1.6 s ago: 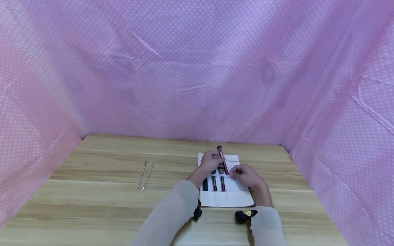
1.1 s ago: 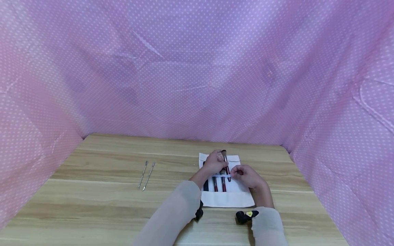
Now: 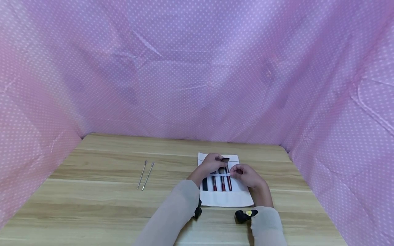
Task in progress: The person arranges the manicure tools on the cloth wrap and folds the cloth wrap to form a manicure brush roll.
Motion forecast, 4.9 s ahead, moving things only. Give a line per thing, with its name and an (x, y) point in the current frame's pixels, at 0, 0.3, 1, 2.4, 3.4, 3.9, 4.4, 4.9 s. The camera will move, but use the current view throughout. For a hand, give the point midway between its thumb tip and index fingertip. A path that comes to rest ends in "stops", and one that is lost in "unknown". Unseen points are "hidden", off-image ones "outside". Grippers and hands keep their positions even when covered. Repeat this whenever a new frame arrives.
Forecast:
thin metal cuticle pusher: (148, 176) (148, 176) (148, 176) (148, 176) (148, 176) (147, 177) (151, 175) (162, 175)
left hand: (226, 164) (227, 165) (229, 168) (181, 156) (150, 172) (149, 172) (151, 173) (163, 172)

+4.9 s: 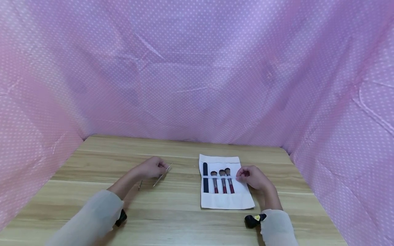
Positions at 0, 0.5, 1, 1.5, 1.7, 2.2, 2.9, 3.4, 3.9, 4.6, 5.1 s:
thin metal cuticle pusher: (163, 176) (185, 162) (209, 157) (226, 160) (227, 162) (230, 164) (229, 164) (232, 168) (234, 177) (234, 181) (234, 181)
left hand: (163, 173) (185, 158) (208, 153) (225, 158) (226, 158) (229, 160) (227, 157) (230, 160) (232, 167) (232, 166) (225, 153)

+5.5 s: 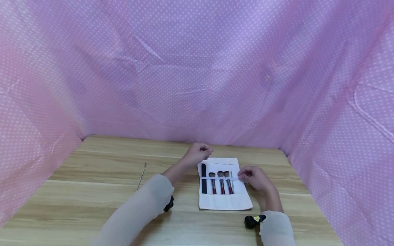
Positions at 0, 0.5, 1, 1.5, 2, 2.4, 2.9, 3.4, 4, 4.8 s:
thin metal manicure tool: (141, 176) (141, 176) (141, 176) (141, 176) (140, 175) (151, 172) (171, 166) (194, 164) (212, 161) (233, 161)
left hand: (211, 152) (189, 158) (165, 160) (141, 168) (143, 173) (150, 174) (171, 166) (194, 163) (213, 156) (231, 157)

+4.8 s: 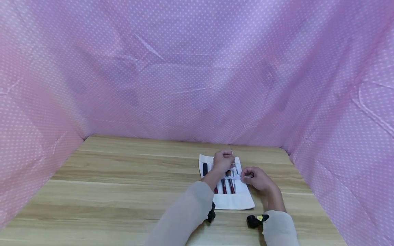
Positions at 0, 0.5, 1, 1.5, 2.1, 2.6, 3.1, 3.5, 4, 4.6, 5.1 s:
thin metal manicure tool: (235, 161) (236, 163) (236, 164) (235, 165) (236, 168) (237, 175) (238, 180) (238, 182) (202, 166) stops
left hand: (233, 156) (236, 159) (234, 159) (234, 157) (235, 159) (235, 165) (237, 172) (237, 172) (228, 168) (214, 176) (205, 181)
right hand: (241, 180) (242, 180) (242, 180) (242, 180) (241, 180) (241, 180) (241, 180) (241, 180) (241, 180) (241, 178) (231, 173)

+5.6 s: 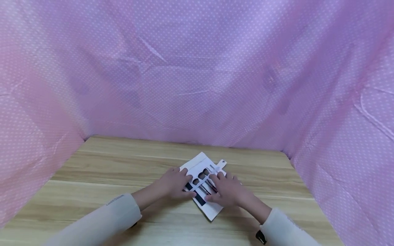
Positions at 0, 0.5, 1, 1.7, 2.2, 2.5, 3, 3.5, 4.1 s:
white cloth brush wrap: (207, 184) (199, 186) (199, 185) (198, 184) (199, 185) (199, 185) (199, 181) (199, 179) (199, 178)
left hand: (191, 190) (183, 201) (187, 195) (187, 202) (183, 203) (179, 201) (173, 194) (176, 175) (176, 177)
right hand: (206, 189) (201, 200) (203, 200) (209, 199) (210, 203) (215, 206) (221, 198) (220, 179) (220, 178)

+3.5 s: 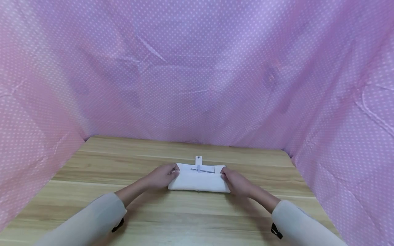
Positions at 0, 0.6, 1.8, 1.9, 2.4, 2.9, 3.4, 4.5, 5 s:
white cloth brush wrap: (199, 179) (199, 178) (199, 175) (199, 173) (198, 170) stops
left hand: (176, 176) (177, 177) (182, 178) (182, 173) (177, 166) (177, 167) (182, 165) (189, 166) (189, 166)
right hand: (221, 178) (221, 178) (217, 177) (217, 174) (216, 167) (215, 167) (216, 167) (200, 160) (198, 160)

